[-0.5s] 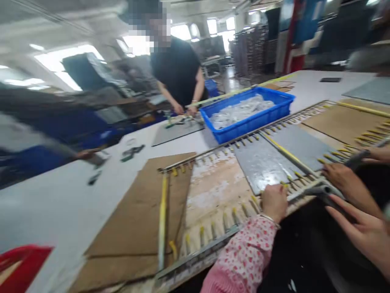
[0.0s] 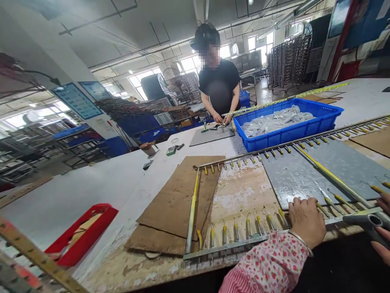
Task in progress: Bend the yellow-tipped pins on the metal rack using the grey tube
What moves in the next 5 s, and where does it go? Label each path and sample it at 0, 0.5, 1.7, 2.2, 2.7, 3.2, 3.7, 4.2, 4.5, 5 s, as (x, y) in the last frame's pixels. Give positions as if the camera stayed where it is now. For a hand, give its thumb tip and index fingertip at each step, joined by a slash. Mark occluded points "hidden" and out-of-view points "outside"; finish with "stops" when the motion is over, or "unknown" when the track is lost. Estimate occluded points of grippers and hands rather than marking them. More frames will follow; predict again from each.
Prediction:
grey T-shaped tube tool: hidden (372, 224) (359, 209) (362, 211) (364, 214) (367, 216) (375, 217) outside (363, 207) (373, 202)
left hand: (325, 215)/(318, 204) (327, 205)/(326, 198) (333, 206)/(334, 207) (337, 212)/(338, 212) (336, 212)/(338, 210) (328, 203)/(333, 202) (336, 207)/(341, 206) (331, 205)/(333, 206) stops

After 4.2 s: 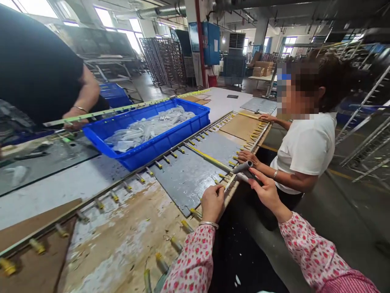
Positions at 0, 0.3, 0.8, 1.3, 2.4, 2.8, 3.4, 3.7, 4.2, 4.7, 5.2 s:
grey T-shaped tube tool: (245, 168) (232, 180) (233, 175) (235, 170) (229, 179) (233, 174) (231, 179) (231, 177) (243, 166) (232, 177) (239, 168)
right hand: (249, 180)/(246, 170) (240, 189)/(234, 180) (242, 185)/(236, 175) (242, 182)/(236, 173) (238, 185)/(233, 176) (242, 182)/(237, 174) (240, 184)/(235, 175) (240, 183)/(234, 174) (247, 178)/(244, 169) (242, 183)/(237, 175) (245, 181)/(239, 172)

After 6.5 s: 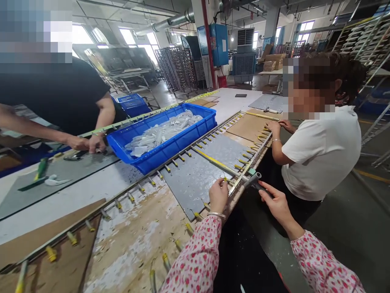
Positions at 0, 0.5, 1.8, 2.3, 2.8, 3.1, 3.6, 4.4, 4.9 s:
grey T-shaped tube tool: (254, 181) (247, 171) (239, 175) (245, 169) (241, 175) (241, 177) (246, 169) (240, 177) (246, 170)
left hand: (226, 183)/(225, 180) (232, 184)/(234, 184) stops
right hand: (260, 191)/(258, 182) (253, 183)/(249, 174) (248, 183)/(242, 174) (250, 181)/(244, 172) (250, 182)/(245, 174) (250, 182)/(245, 174) (250, 181)/(246, 172) (249, 182)/(244, 174) (251, 181)/(247, 172)

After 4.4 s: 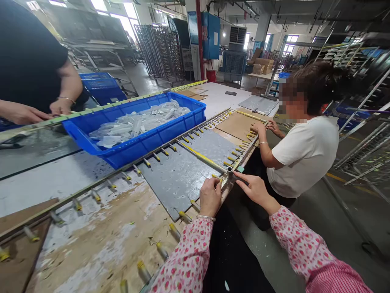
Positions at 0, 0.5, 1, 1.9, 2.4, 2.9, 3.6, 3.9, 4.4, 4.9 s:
grey T-shaped tube tool: (230, 174) (237, 167) (231, 173) (227, 177) (246, 175) (250, 176) (238, 163) (232, 161) (237, 162) (229, 172)
left hand: (219, 181)/(220, 182) (218, 178)/(220, 182) (218, 178)/(219, 182) (219, 178)/(220, 183) (216, 183)/(210, 176) (219, 173)/(219, 169) (224, 172)/(225, 173) (223, 172)/(225, 174) (221, 174)/(223, 175) (223, 176)/(225, 179)
right hand: (238, 179)/(234, 171) (242, 178)/(238, 169) (240, 179)/(235, 171) (236, 183)/(231, 175) (250, 185)/(249, 176) (253, 185)/(254, 176) (244, 173)/(241, 164) (239, 171)/(234, 161) (244, 172)/(240, 162) (239, 177)/(234, 169)

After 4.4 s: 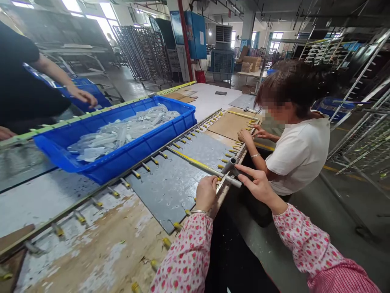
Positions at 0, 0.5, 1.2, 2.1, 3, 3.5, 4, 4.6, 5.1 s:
grey T-shaped tube tool: (231, 167) (224, 177) (222, 178) (229, 164) (225, 178) (233, 166) (226, 178) (228, 171) (226, 173)
right hand: (239, 177)/(234, 167) (234, 182)/(228, 174) (232, 183)/(226, 174) (236, 177)/(231, 166) (233, 183)/(228, 174) (240, 177)/(235, 168) (235, 182)/(229, 174) stops

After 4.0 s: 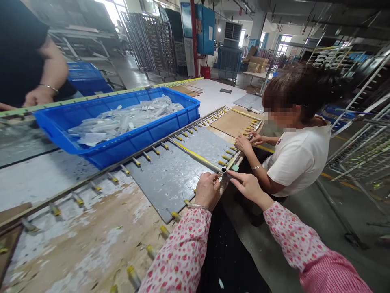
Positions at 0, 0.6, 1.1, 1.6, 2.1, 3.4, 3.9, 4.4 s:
grey T-shaped tube tool: (225, 174) (228, 167) (225, 169) (223, 174) (231, 165) (114, 230) stops
metal rack with yellow-tipped pins: (193, 153) (193, 153) (193, 153) (193, 153) (193, 153) (193, 153) (192, 160) (203, 160)
right hand: (234, 178)/(229, 170) (233, 176)/(228, 168) (233, 177)/(228, 168) (231, 179)/(226, 171) (237, 176)/(233, 167) (118, 264)/(106, 249) (179, 223)/(175, 222) (214, 219)/(208, 218)

